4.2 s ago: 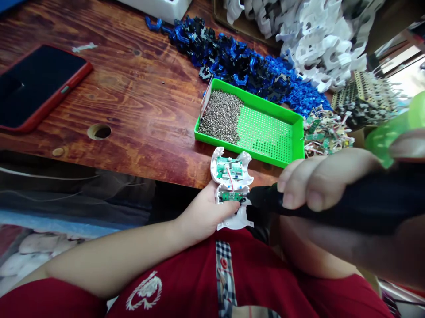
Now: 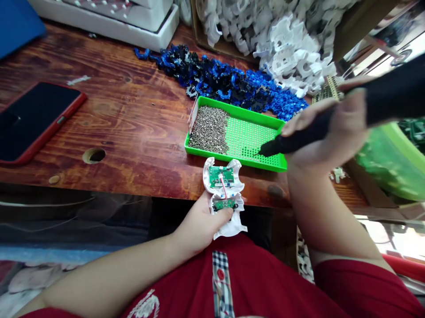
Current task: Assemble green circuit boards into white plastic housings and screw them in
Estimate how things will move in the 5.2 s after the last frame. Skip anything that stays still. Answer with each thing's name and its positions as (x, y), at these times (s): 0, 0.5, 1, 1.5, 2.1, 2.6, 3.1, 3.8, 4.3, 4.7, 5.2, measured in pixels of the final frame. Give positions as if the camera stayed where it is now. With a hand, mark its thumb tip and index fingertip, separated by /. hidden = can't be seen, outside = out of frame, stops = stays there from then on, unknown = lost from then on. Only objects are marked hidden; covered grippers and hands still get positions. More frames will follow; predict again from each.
black electric screwdriver: (355, 108) (337, 69) (330, 75) (329, 110) (284, 132) (293, 138) (313, 103) (331, 72) (323, 106) (313, 143) (297, 208)
left hand: (240, 208)/(235, 189) (239, 208)/(237, 188) (236, 209)/(237, 188) (238, 212)/(237, 189) (238, 215)/(235, 191) (239, 215)/(237, 188) (239, 214)/(236, 187) (236, 219)/(236, 187) (238, 220)/(236, 186) (237, 222)/(236, 187) (240, 215)/(229, 170)
right hand: (365, 94)/(359, 93) (287, 89)/(293, 83) (286, 88)/(289, 89) (377, 58)/(354, 69) (287, 108)/(295, 107) (275, 126)/(279, 125) unknown

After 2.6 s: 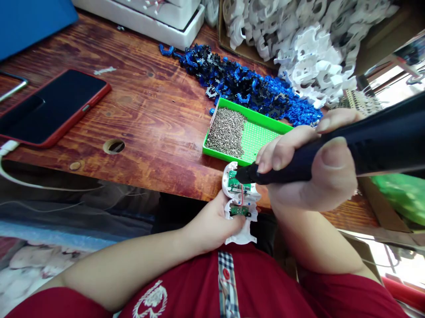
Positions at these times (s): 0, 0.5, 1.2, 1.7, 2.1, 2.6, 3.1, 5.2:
black electric screwdriver: (345, 154) (360, 120) (374, 89) (367, 123) (359, 160) (345, 227) (379, 108) hidden
left hand: (251, 220)/(249, 193) (252, 220)/(248, 192) (249, 225)/(249, 192) (251, 226)/(249, 191) (250, 227)/(249, 192) (254, 221)/(242, 174) (251, 224)/(247, 190) (258, 222)/(246, 183)

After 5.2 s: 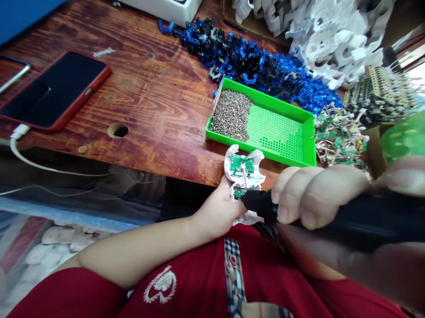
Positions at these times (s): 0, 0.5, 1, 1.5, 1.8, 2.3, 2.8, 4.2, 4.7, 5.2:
white housing with two wired boards: (244, 185) (257, 199) (268, 207) (270, 208) (271, 205) (275, 209) (293, 228) (353, 227) hidden hidden
left hand: (262, 204)/(250, 168) (267, 230)/(267, 198) (276, 236)/(276, 204) (271, 231)/(278, 202) (266, 233)/(280, 199) (269, 239)/(277, 218) (264, 246)/(299, 216) (255, 238)/(284, 207) (236, 181)/(263, 178) (302, 38)/(305, 50)

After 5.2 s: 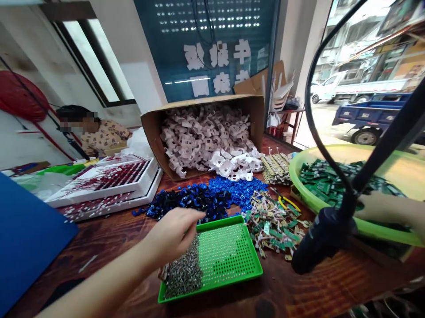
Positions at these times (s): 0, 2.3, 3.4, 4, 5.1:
white plastic housing: hidden hidden outside (183, 316) (180, 314)

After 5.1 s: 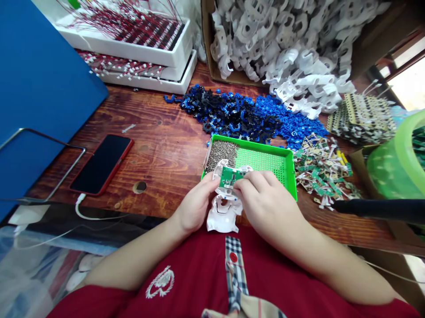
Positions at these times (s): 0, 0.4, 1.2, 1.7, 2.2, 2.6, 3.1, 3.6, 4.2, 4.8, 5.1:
white plastic housing: (227, 196) (224, 195) (223, 196) (228, 200) (226, 198) (227, 194) (227, 191) (227, 183) stops
green circuit board: (231, 178) (229, 176) (226, 178) (230, 183) (229, 182) (229, 178) (230, 170) (225, 165) stops
small blue plastic button: hidden hidden hidden hidden hidden hidden hidden (262, 161) (228, 190) stops
left hand: (223, 178)/(231, 170) (223, 182)/(227, 175) (227, 183)/(225, 173) (228, 190)/(227, 174) (228, 186)/(227, 174) (233, 179)/(227, 169) (228, 196)/(228, 173) (224, 206)/(222, 160) (234, 206)/(225, 164) stops
right hand: (238, 193)/(237, 192) (235, 194)/(233, 190) (240, 194)/(238, 179) (243, 190)/(242, 177) (241, 187)/(241, 178) (242, 187)/(240, 169) (281, 142)/(286, 140) (267, 164)/(265, 158) (235, 197)/(233, 189) stops

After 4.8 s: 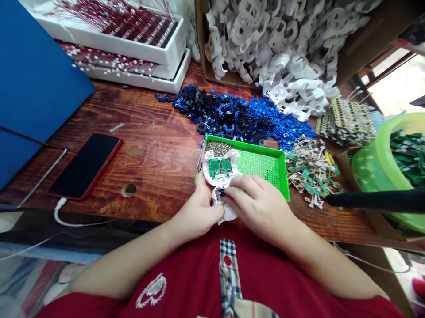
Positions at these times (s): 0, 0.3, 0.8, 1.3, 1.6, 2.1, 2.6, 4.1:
white plastic housing: (221, 185) (221, 185) (224, 185) (228, 186) (227, 183) (246, 169) (255, 168) (251, 169)
green circuit board: (220, 167) (220, 166) (222, 166) (228, 168) (224, 166) (244, 158) (253, 159) (249, 158)
small blue plastic button: (222, 191) (223, 191) (224, 192) (225, 195) (224, 191) (242, 177) (253, 175) (249, 176)
narrow circuit board with wire: hidden hidden hidden hidden hidden (303, 195) hidden (266, 191)
left hand: (230, 207)/(220, 167) (230, 205)/(220, 167) (229, 206)/(221, 164) (232, 205)/(227, 168) (233, 197)/(225, 169) (258, 186)/(259, 175) (263, 184)/(261, 180) (255, 191)/(263, 189)
right hand: (229, 200)/(227, 193) (229, 199)/(227, 193) (230, 199)/(228, 193) (232, 198)/(232, 192) (248, 197)/(249, 189) (305, 201)/(302, 193) (302, 205)/(299, 203) (273, 200)/(269, 195)

